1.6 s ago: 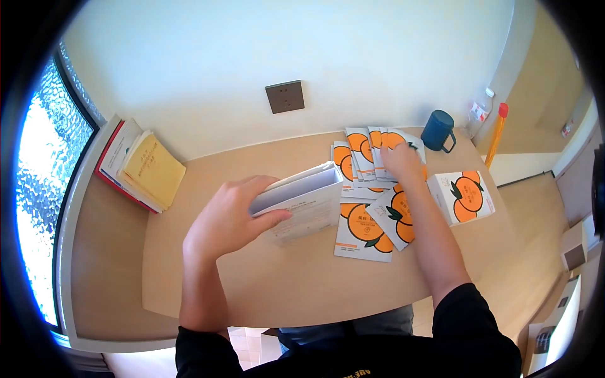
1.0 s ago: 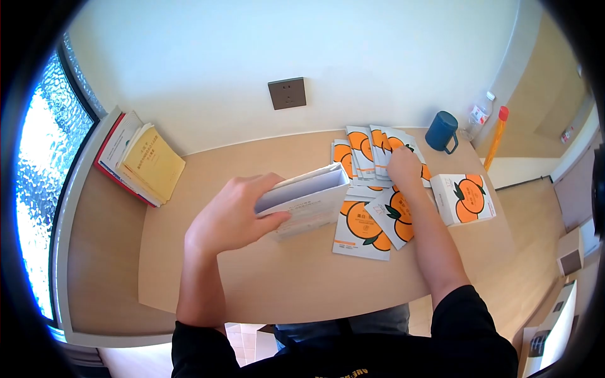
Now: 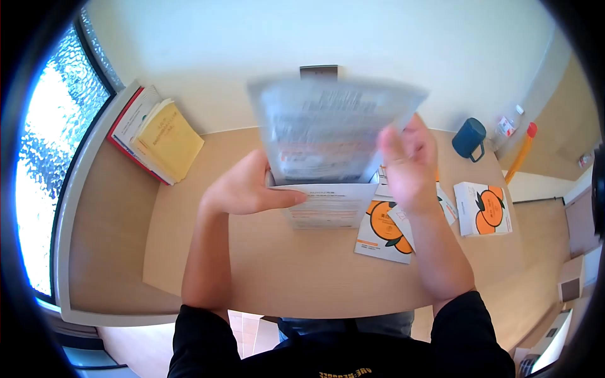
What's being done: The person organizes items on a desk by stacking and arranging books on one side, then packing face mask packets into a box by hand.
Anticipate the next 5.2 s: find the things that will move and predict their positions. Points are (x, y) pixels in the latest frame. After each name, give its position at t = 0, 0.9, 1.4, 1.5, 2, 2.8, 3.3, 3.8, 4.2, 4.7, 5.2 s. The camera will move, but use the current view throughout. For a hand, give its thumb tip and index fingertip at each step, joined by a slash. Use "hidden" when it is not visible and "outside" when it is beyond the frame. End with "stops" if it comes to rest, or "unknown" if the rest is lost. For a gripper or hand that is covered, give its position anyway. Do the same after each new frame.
white face mask box with orange print: (324, 201) (329, 199) (324, 212) (327, 215) (334, 236) (337, 174) (328, 176) (333, 167) (337, 177) stops
orange-print face mask packet: (427, 133) (421, 82) (327, 134) (319, 163) hidden hidden hidden hidden hidden hidden hidden
orange-print face mask packet: hidden hidden hidden hidden (406, 147) (437, 89) (331, 142) hidden hidden hidden hidden
orange-print face mask packet: hidden hidden hidden hidden hidden (408, 157) (408, 157) (408, 157) (410, 147) (409, 148) (414, 107)
left hand: (304, 197)/(313, 156) (303, 211)/(306, 180) (300, 213)/(316, 169) (295, 221)/(316, 177) (288, 242)/(329, 212) (306, 188)/(310, 167) (305, 184)/(301, 154) (304, 186)/(307, 162) (303, 195)/(312, 171) stops
right hand: (391, 123)/(372, 102) (444, 90)/(431, 81) (363, 149)/(351, 131) (373, 155)/(357, 141) (389, 151)/(403, 161) (450, 107)/(440, 90) (361, 153)/(354, 137) (397, 144)/(374, 108) (383, 146)/(400, 145) (399, 155)/(401, 157) (429, 113)/(429, 108)

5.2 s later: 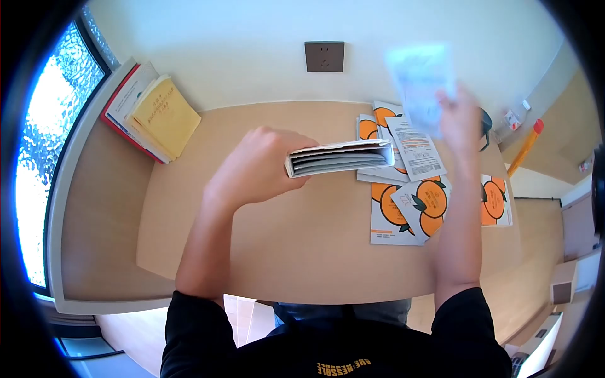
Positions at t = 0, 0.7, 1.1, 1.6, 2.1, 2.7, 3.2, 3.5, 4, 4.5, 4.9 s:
white face mask box with orange print: (340, 158) (335, 159) (332, 159) (336, 156) (336, 159) (329, 167) (326, 169) (325, 164) (330, 155) (328, 159) (335, 157)
orange-print face mask packet: (423, 89) (358, 115) (331, 151) hidden hidden hidden hidden hidden hidden hidden hidden
orange-print face mask packet: (416, 148) (416, 148) (416, 148) (416, 148) (412, 136) (372, 108) (325, 135) (325, 146) (330, 153) hidden hidden
left hand: (303, 173)/(317, 151) (303, 168)/(302, 153) (303, 172)/(308, 148) (301, 172)/(310, 149) (302, 174)/(311, 153) (299, 167)/(302, 152) (299, 175)/(304, 140) (302, 177)/(308, 148) (302, 172)/(312, 149) stops
right hand: (439, 96)/(438, 90) (390, 126)/(390, 110) (355, 150)/(384, 116) (395, 101)/(400, 108) (412, 133)/(412, 133) (412, 119)/(407, 105) (356, 145)/(355, 134) (354, 148)/(366, 127) (368, 158)/(369, 157) (351, 160)/(346, 158) (465, 371)/(463, 372)

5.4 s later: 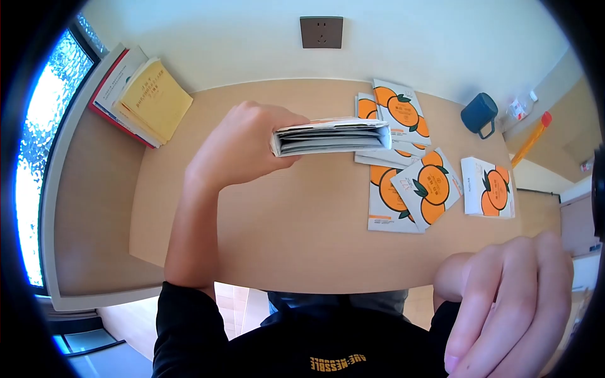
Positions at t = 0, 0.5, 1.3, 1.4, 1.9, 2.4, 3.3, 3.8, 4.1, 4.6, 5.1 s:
white face mask box with orange print: (332, 137) (332, 139) (335, 141) (335, 141) (333, 146) (325, 151) (322, 141) (317, 143) (330, 141) (337, 142) (324, 153)
orange-print face mask packet: (402, 111) (402, 111) (403, 113) (407, 116) (406, 72) (364, 127) (324, 147) hidden hidden hidden hidden
left hand: (294, 153)/(306, 128) (295, 154)/(308, 131) (296, 155)/(311, 134) (296, 157)/(310, 134) (298, 157)/(305, 135) (291, 153)/(297, 136) (290, 155)/(305, 135) (294, 157)/(307, 134) (294, 157)/(308, 134) (296, 159)/(309, 132) (304, 120)/(286, 86)
right hand: outside/(466, 373) (506, 336)/(480, 320) (400, 128)/(402, 129) (408, 119)/(411, 116) (425, 80)/(424, 59) (372, 139)/(377, 110) (360, 150)/(352, 145) (333, 148)/(330, 148) (361, 130)/(360, 114) (375, 161)/(374, 131) (356, 129)/(374, 118)

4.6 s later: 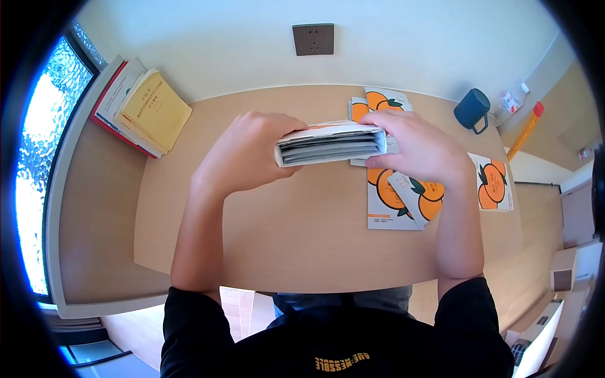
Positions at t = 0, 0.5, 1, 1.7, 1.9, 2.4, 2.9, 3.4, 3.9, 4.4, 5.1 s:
white face mask box with orange print: (332, 144) (320, 154) (325, 148) (326, 153) (324, 157) (325, 156) (303, 145) (258, 143) (248, 131) (235, 131) (235, 131)
white face mask box with orange print: (490, 182) (490, 182) (490, 182) (490, 182) (490, 182) (490, 182) (490, 182) (490, 182) (490, 182) (488, 184) (470, 138)
left hand: (295, 162)/(305, 136) (300, 125)/(282, 94) (274, 130)/(279, 69) (272, 128)/(302, 108) (266, 137)/(303, 115) (283, 135)/(312, 119) (274, 129)/(289, 97) (291, 183)/(294, 144) (262, 172)/(272, 122) (315, 204)/(323, 156) (364, 216)/(353, 121)
right hand: (370, 160)/(368, 132) (349, 131)/(367, 120) (355, 137)/(368, 80) (360, 134)/(349, 91) (366, 121)/(344, 104) (363, 126)/(341, 108) (364, 121)/(358, 80) (379, 121)/(382, 92) (475, 167)/(481, 133) (476, 219)/(472, 159) (491, 185)/(484, 60)

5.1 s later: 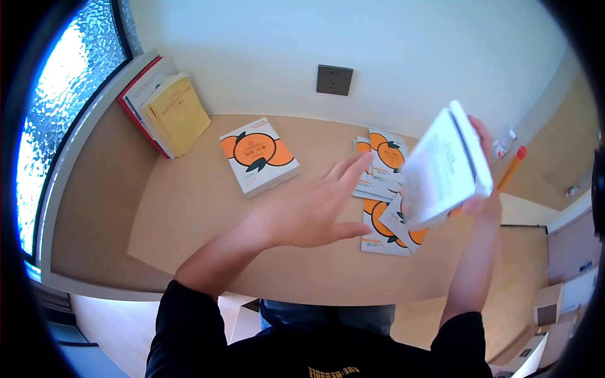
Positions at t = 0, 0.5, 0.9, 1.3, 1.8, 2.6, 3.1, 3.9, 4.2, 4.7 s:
white face mask box with orange print: (444, 168) (337, 185) (395, 177) (384, 151) (379, 147) (370, 140) (370, 152) (370, 155) (365, 158) (353, 156)
orange-print face mask packet: (389, 154) (389, 154) (389, 154) (389, 154) (389, 154) (389, 154) (391, 155) (425, 106) (416, 96) (377, 114)
left hand: (366, 228)/(365, 155) (343, 161)/(330, 114) (356, 174)/(351, 144) (340, 164)/(323, 148) (342, 171)/(319, 156) (334, 163)/(333, 126) (332, 175)/(333, 142) (331, 177)/(332, 144) (330, 175)/(326, 146) (317, 163)/(311, 142)
right hand: (463, 206)/(469, 115) (350, 169)/(341, 134) (391, 148)/(394, 153) (378, 128)/(381, 134) (378, 121)/(385, 125) (391, 152)/(403, 157) (385, 164)/(404, 164) (435, 117)/(438, 112) (433, 118)/(431, 98) (392, 128)/(393, 109)

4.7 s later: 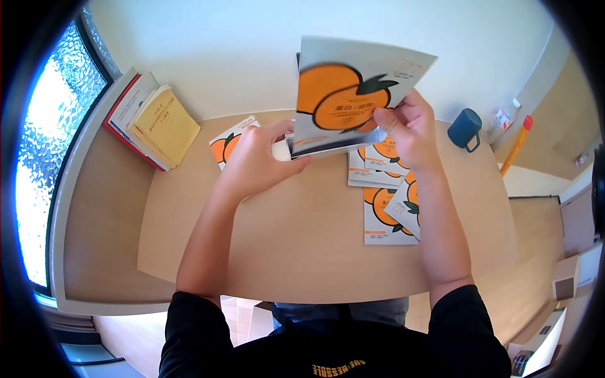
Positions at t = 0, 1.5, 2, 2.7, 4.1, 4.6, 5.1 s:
orange-print face mask packet: (386, 151) (386, 143) (417, 74) (357, 111) (335, 132) hidden hidden
left hand: (300, 159)/(293, 136) (310, 163)/(303, 131) (311, 164)/(306, 130) (313, 166)/(296, 148) (300, 164)/(291, 142) (308, 160)/(306, 129) unknown
right hand: (375, 109)/(373, 88) (388, 144)/(405, 142) (428, 83)/(429, 82) (382, 105)/(378, 93) (382, 107)/(378, 104) (547, 180)/(528, 130) unknown

